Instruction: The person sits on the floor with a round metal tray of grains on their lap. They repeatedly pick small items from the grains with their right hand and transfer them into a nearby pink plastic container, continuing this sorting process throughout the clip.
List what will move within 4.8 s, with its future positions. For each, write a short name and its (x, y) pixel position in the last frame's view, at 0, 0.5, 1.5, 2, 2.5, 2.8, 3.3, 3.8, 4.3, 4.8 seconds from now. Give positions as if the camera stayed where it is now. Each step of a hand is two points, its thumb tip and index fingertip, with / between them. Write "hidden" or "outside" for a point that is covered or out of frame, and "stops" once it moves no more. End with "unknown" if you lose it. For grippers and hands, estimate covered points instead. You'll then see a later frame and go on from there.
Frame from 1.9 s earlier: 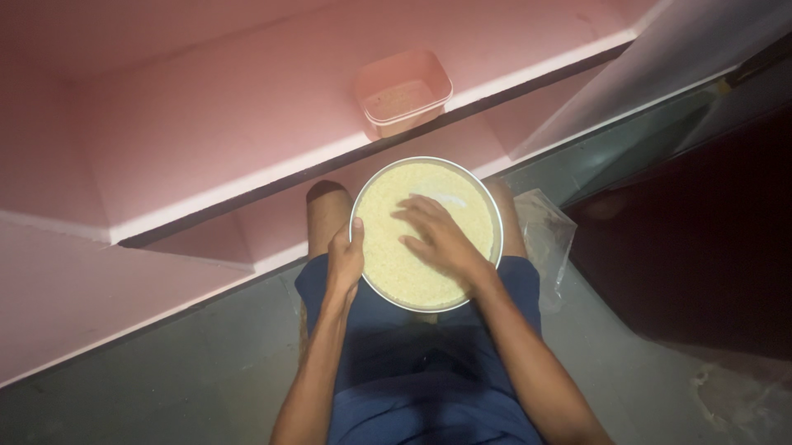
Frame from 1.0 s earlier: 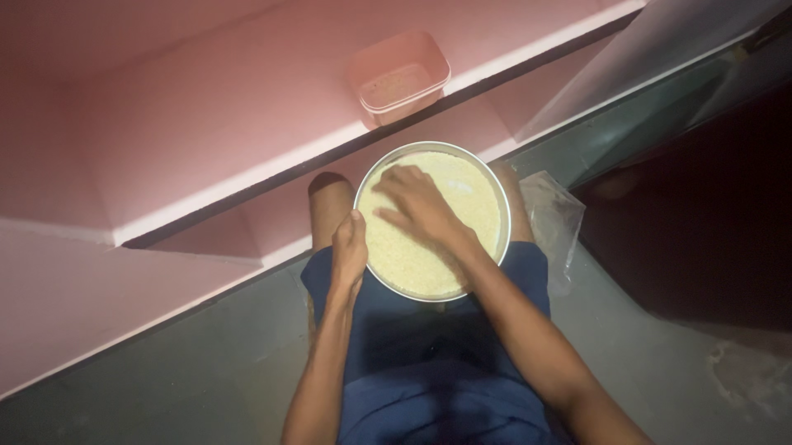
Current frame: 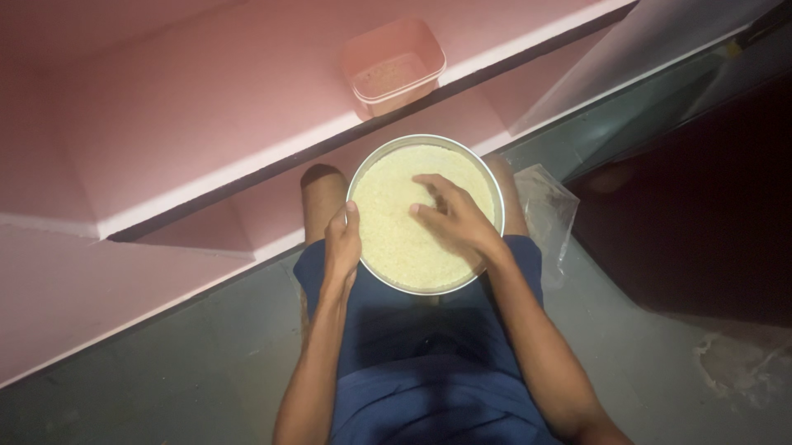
right hand: (415, 213)/(420, 182) (425, 226)/(432, 230) (415, 225)/(421, 235) (418, 204)/(417, 188) (402, 206)/(406, 169) (400, 231)/(394, 210) (437, 193)/(439, 180) (379, 221)/(373, 186) (424, 204)/(421, 191) (480, 171)/(491, 161)

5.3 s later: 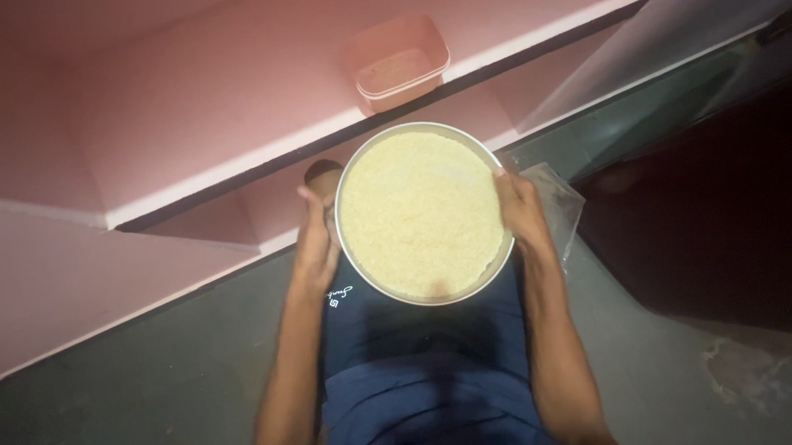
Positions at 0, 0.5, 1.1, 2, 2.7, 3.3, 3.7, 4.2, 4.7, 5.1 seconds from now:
left hand: (303, 191)/(348, 189) (336, 225)/(351, 219) (334, 211)/(352, 202) (335, 197)/(362, 197) (337, 197)/(360, 194) stops
right hand: (499, 173)/(483, 184) (496, 179)/(493, 191) (475, 177)/(478, 167) (389, 230)/(383, 215) (425, 201)/(424, 175) (402, 229)/(393, 208) (425, 196)/(428, 174) (396, 244)/(391, 229) (412, 189)/(422, 160) (396, 230)/(389, 217)

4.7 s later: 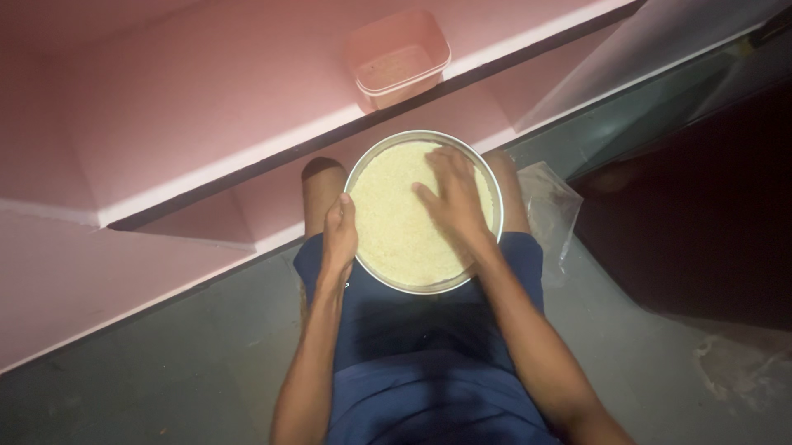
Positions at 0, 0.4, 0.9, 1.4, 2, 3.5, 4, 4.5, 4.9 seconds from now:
left hand: (345, 195)/(363, 191) (345, 195)/(362, 191) (346, 195)/(362, 191) (346, 195)/(363, 191) (343, 196)/(363, 191) (345, 196)/(362, 190) (342, 195)/(363, 195) (297, 190)/(337, 186) (323, 219)/(345, 210)
right hand: (416, 187)/(426, 158) (400, 228)/(393, 215) (431, 187)/(430, 183) (418, 214)/(422, 210) (409, 248)/(404, 253) (431, 206)/(433, 200) (479, 175)/(494, 162) (487, 176)/(483, 184) (494, 176)/(490, 187)

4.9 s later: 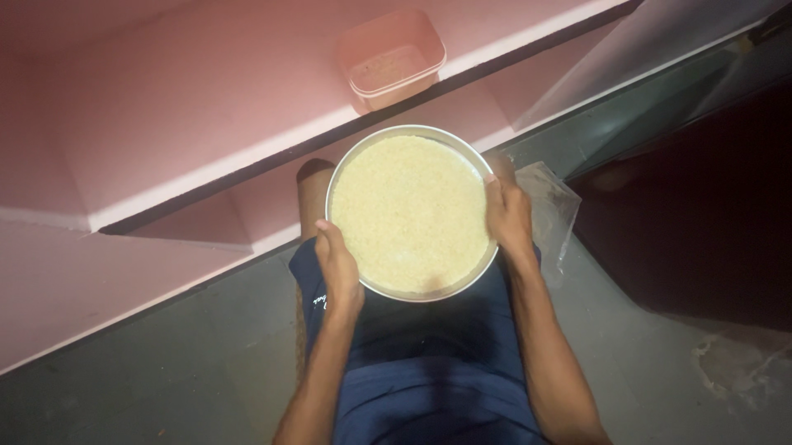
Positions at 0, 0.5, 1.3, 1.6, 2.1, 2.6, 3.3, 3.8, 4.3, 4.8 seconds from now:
left hand: (320, 220)/(343, 211) (321, 204)/(342, 197) (332, 196)/(359, 197) (334, 195)/(358, 194) (332, 197)/(356, 195) (332, 196)/(357, 196) (332, 195)/(357, 197) (333, 194)/(356, 195) (336, 196)/(357, 194) (339, 196)/(357, 191)
right hand: (492, 177)/(489, 187) (484, 177)/(490, 167) (376, 234)/(372, 217) (424, 204)/(426, 189) (397, 233)/(386, 211) (387, 185)/(395, 149) (425, 223)/(433, 182) (423, 201)/(418, 179) (409, 219)/(403, 211) (416, 191)/(416, 187)

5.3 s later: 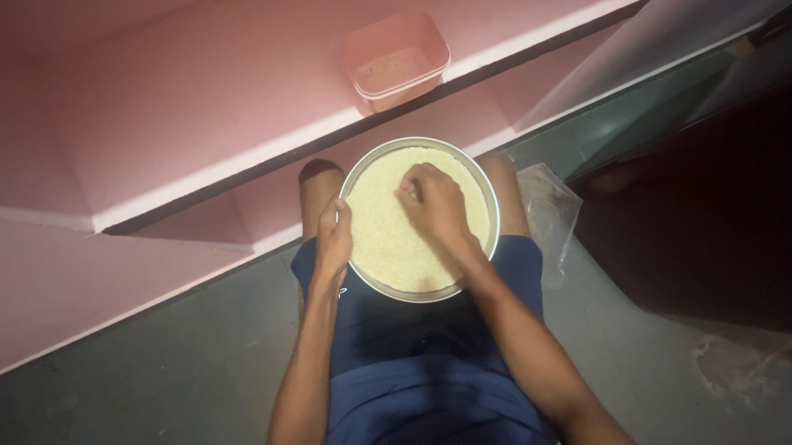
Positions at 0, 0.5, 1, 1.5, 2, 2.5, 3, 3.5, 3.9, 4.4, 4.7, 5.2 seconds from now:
right hand: (400, 191)/(405, 191) (417, 203)/(422, 201) (425, 146)/(426, 136) (408, 44)/(405, 40) (421, 211)/(423, 221) (412, 213)/(402, 197) (397, 208)/(401, 172) (426, 231)/(423, 220) (408, 230)/(414, 192) (417, 245)/(412, 241) (402, 223)/(395, 207) (397, 211)/(395, 183)

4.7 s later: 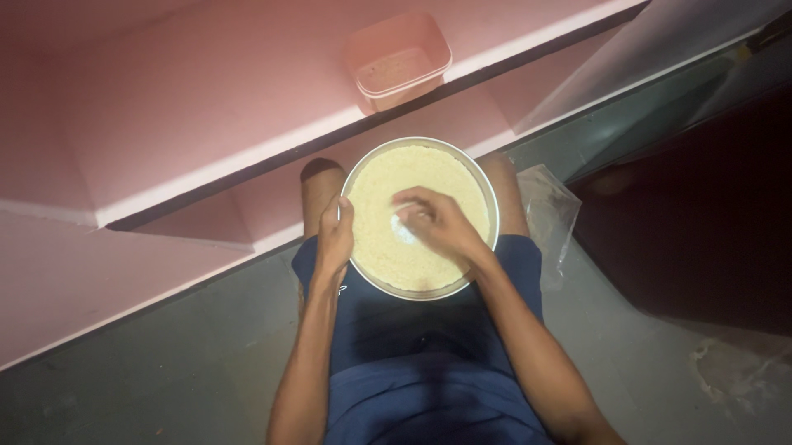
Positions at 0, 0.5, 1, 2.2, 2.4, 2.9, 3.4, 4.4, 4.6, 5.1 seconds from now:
right hand: (403, 221)/(396, 205) (397, 209)/(396, 180) (425, 203)/(427, 192) (415, 215)/(418, 201) (424, 223)/(437, 188) (400, 231)/(399, 211) (383, 276)/(373, 261) (415, 209)/(414, 192) (433, 198)/(433, 183) (405, 248)/(394, 232)

